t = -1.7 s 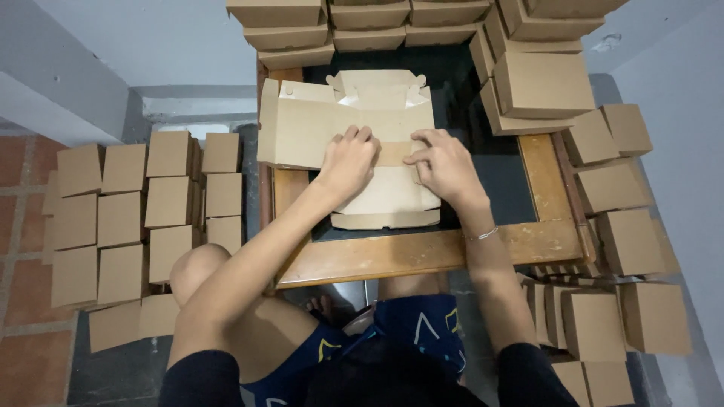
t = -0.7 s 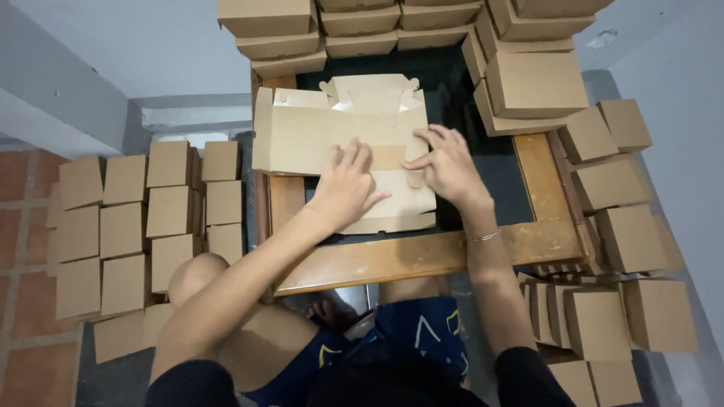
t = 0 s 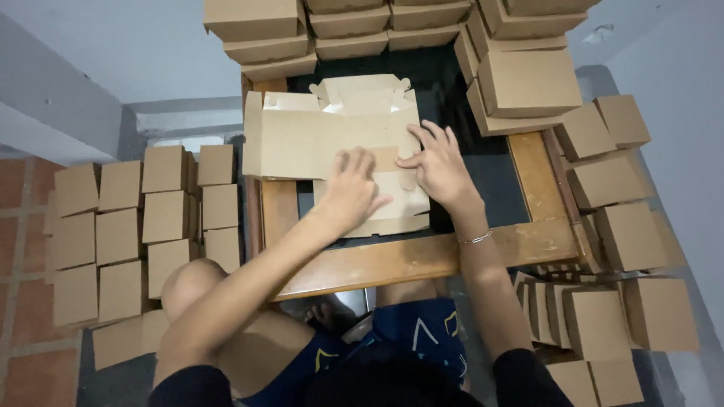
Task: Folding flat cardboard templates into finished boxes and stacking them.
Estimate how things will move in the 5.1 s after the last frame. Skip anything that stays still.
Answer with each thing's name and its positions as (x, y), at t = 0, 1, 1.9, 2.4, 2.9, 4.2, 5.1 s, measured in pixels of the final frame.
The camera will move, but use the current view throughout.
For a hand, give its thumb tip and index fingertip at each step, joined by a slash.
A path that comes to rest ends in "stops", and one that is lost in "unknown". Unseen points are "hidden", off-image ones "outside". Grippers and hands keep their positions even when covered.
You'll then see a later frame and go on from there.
brown cardboard box template: (330, 140) (307, 147) (292, 150) (285, 151) (290, 150) (293, 149) (418, 59)
left hand: (391, 200)/(368, 192) (366, 166)/(363, 162) (364, 189)/(360, 175) (353, 165)/(357, 167) (356, 173)/(357, 173) (361, 174)/(368, 159) (458, 73)/(458, 50)
right hand: (420, 163)/(398, 169) (386, 167)/(384, 160) (374, 170)/(381, 154) (385, 169)/(379, 165) (377, 185)/(376, 175) (397, 183)/(390, 178) (407, 137)/(433, 89)

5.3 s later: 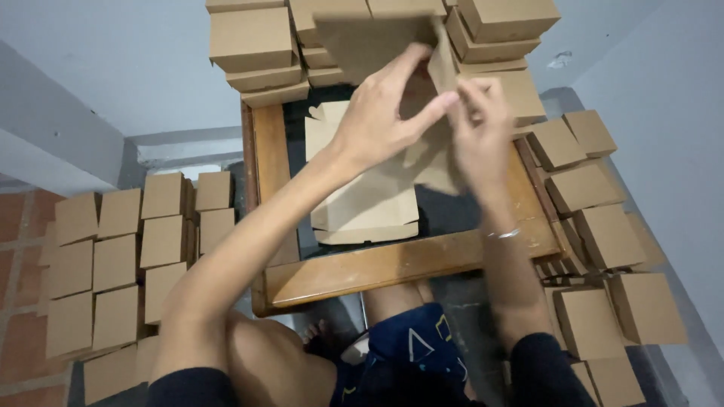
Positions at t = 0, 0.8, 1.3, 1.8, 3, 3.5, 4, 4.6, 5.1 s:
brown cardboard box template: (419, 79) (411, 157) (412, 164) (410, 162) (407, 162) (408, 163) (407, 163) (379, 151) (374, 151)
left hand: (451, 100)/(431, 49) (346, 170)/(333, 156) (345, 221)/(353, 172) (345, 211)/(344, 189) (335, 179)/(339, 166) (332, 190)/(339, 168) (342, 198)/(339, 176) (319, 182)/(319, 172) (309, 179)/(316, 176)
right hand: (447, 92)/(448, 81) (373, 142)/(372, 140) (358, 173)/(358, 170) (358, 195)/(359, 190) (342, 211)/(343, 203) (337, 233)/(327, 204) (350, 239)/(343, 171) (356, 233)/(352, 174) (357, 206)/(358, 179)

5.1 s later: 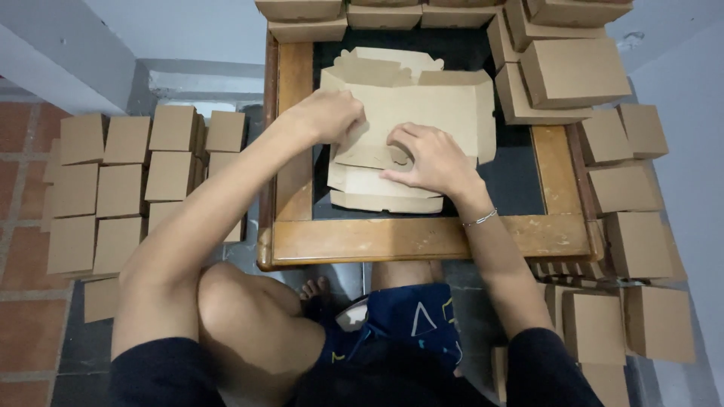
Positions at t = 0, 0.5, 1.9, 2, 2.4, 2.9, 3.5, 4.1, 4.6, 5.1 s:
brown cardboard box template: (412, 116) (419, 116) (416, 112) (418, 111) (416, 111) (418, 113) (417, 113) (393, 113) stops
left hand: (333, 137)/(342, 135) (344, 160)/(351, 152) (366, 144)/(362, 82) (354, 146)/(355, 72) (356, 144)/(375, 47) (360, 147)/(383, 56) (389, 149)/(399, 65) (357, 154)/(354, 138) (349, 151)/(347, 137) (384, 133)/(368, 138)
right hand: (384, 175)/(390, 146) (387, 169)/(390, 158) (381, 162)/(382, 145) (394, 161)/(392, 146) (396, 167)/(395, 145) (370, 180)/(365, 142) (387, 186)/(396, 124) (384, 188)/(388, 126) (380, 173)/(382, 133) (391, 148)/(388, 129)

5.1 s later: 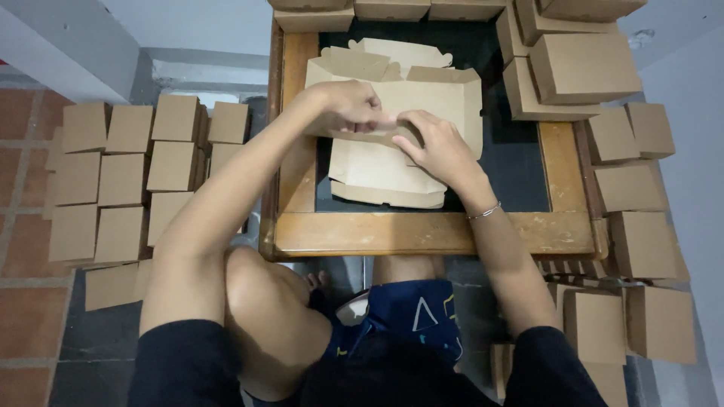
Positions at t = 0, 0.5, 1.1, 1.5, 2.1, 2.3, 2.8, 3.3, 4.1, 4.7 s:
brown cardboard box template: (395, 106) (396, 107) (395, 107) (397, 106) (393, 107) (397, 106) (355, 102) stops
left hand: (390, 125)/(373, 131) (382, 137)/(371, 130) (375, 137)/(372, 130) (383, 137)/(372, 132) (383, 146)/(372, 131) (402, 144)/(389, 132) (351, 139)/(348, 133) (384, 165)/(366, 148) (376, 139)/(364, 117) (383, 150)/(370, 123)
right hand: (396, 141)/(393, 121) (420, 143)/(399, 152) (429, 145)/(402, 157) (420, 144)/(393, 154) (431, 131)/(422, 148) (415, 127)/(410, 126) (386, 172)/(393, 131) (390, 149)/(392, 131) (407, 169)/(408, 155) (393, 173)/(394, 155)

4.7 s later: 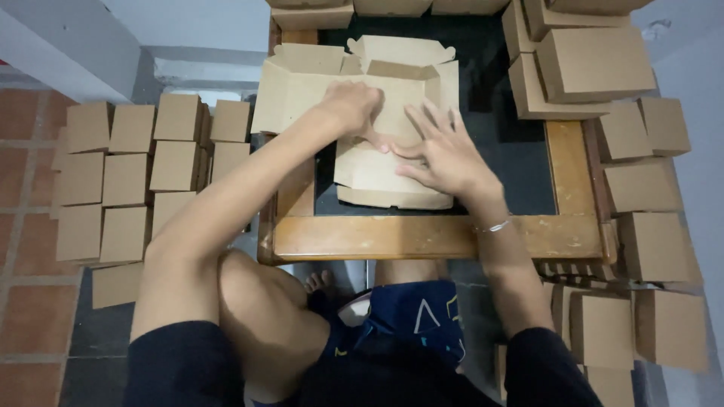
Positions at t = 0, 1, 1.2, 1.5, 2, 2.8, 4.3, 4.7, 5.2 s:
brown cardboard box template: (353, 103) (355, 102) (345, 110) (334, 98) (321, 106) (318, 104) (307, 96) (388, 92) (407, 82)
left hand: (384, 152)/(370, 124) (413, 149)/(406, 133) (408, 145)/(403, 137) (390, 144)/(387, 137) (395, 156)/(388, 146) (393, 156)/(394, 148) (287, 137)/(285, 130) (370, 67)/(381, 57) (408, 61)/(391, 34)
right hand: (394, 176)/(395, 157) (412, 182)/(416, 126) (407, 163)/(413, 128) (407, 175)/(410, 139) (408, 149)/(409, 150) (403, 150)/(410, 113) (416, 120)/(418, 106) (454, 110)/(452, 93) (476, 105)/(486, 89)

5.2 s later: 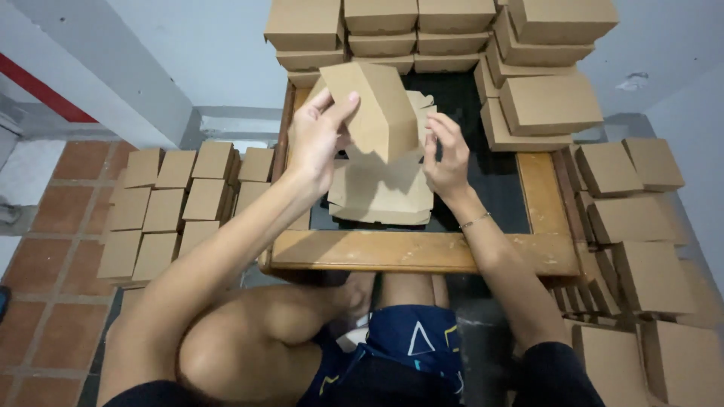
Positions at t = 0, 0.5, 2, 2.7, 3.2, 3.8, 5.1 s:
left hand: (357, 93)/(351, 78) (367, 98)/(364, 89) (385, 118)/(374, 113) (392, 129)/(393, 130) (395, 134)/(399, 136) (397, 138)/(402, 135) (380, 151)/(403, 133)
right hand: (429, 131)/(431, 116) (392, 158)/(404, 135) (402, 132)/(412, 111) (401, 128)/(404, 112) (400, 126)/(410, 123) (408, 123)/(419, 123) (426, 121)/(416, 143)

